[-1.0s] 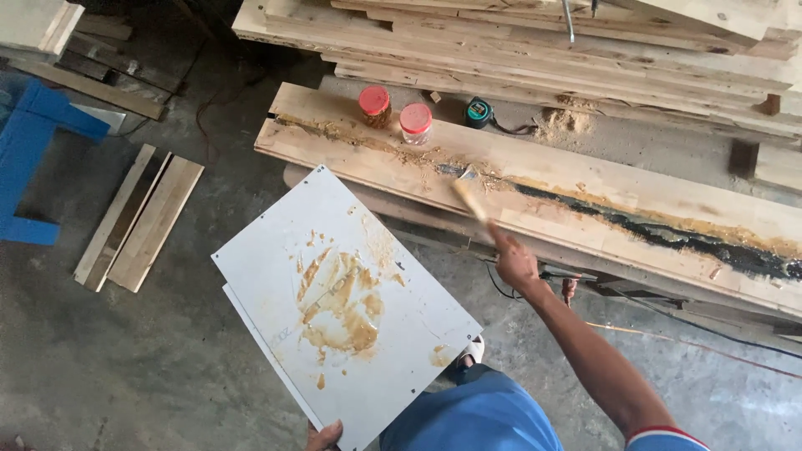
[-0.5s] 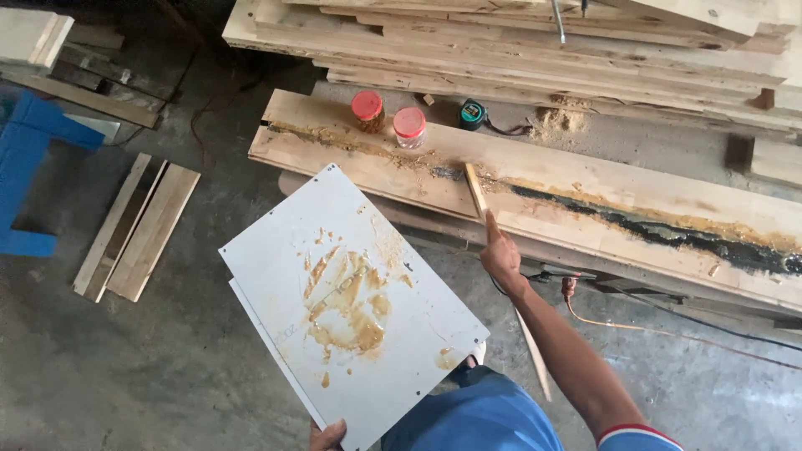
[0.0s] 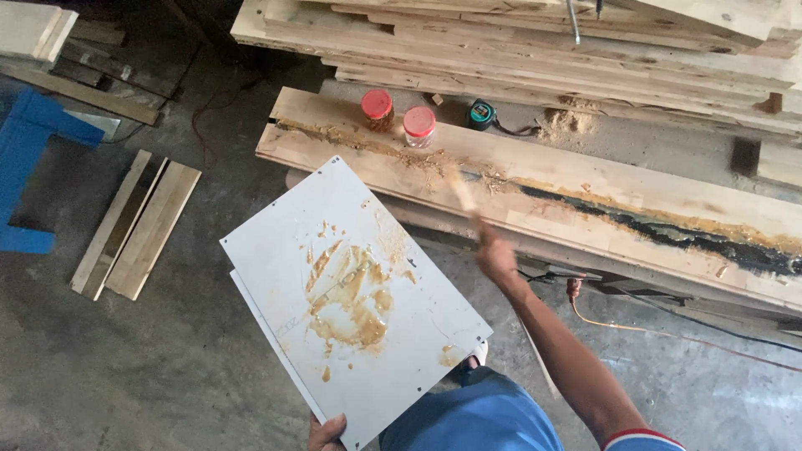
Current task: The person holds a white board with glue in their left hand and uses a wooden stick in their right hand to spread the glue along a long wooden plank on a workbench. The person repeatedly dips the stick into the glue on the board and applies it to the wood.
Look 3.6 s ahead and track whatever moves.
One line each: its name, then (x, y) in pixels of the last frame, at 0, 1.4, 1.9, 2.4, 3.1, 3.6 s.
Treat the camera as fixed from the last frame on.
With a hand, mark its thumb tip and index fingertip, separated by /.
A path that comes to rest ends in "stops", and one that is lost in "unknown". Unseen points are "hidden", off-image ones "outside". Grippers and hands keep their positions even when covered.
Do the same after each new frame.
white glue-smeared board: (352, 299) (358, 294) (363, 294) (370, 291) (366, 275) (279, 303)
long thin wooden stick: (472, 212) (510, 218) (526, 217) (547, 224) (486, 249) (364, 279)
left hand: (337, 414)/(320, 386) (339, 406)/(326, 380) (346, 408)/(330, 380) (357, 399)/(337, 363) (375, 384)/(354, 351) (341, 396)/(312, 355)
right hand: (489, 234)/(475, 217) (523, 252)/(519, 219) (540, 253)/(535, 220) (555, 255)/(551, 229) (508, 265)/(501, 252) (404, 297)/(379, 271)

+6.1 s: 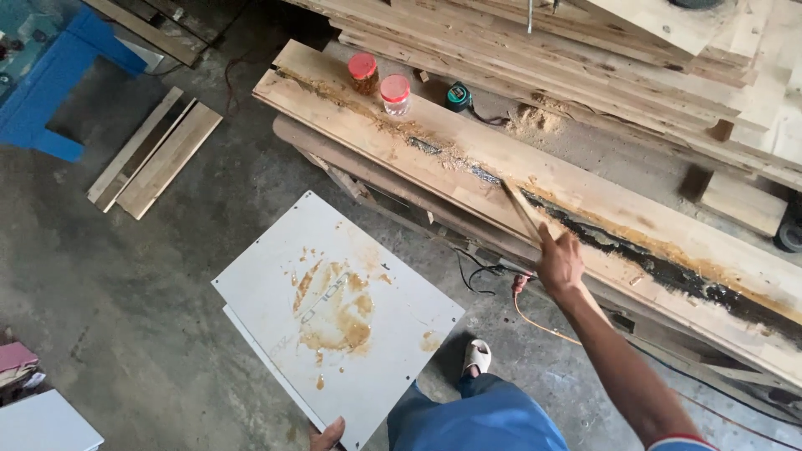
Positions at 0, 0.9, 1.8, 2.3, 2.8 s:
white glue-smeared board: (335, 313) (340, 292) (271, 236) (264, 235) hidden
long thin wooden stick: (533, 223) (521, 236) (455, 188) (397, 161) (460, 183)
left hand: (343, 414)/(341, 402) (339, 392)/(317, 363) (239, 315)/(231, 296) (231, 309)/(237, 293) unknown
right hand: (545, 246)/(541, 225) (530, 269)/(523, 245) (453, 218)/(456, 199) (398, 190)/(399, 170) (458, 216)/(464, 205)

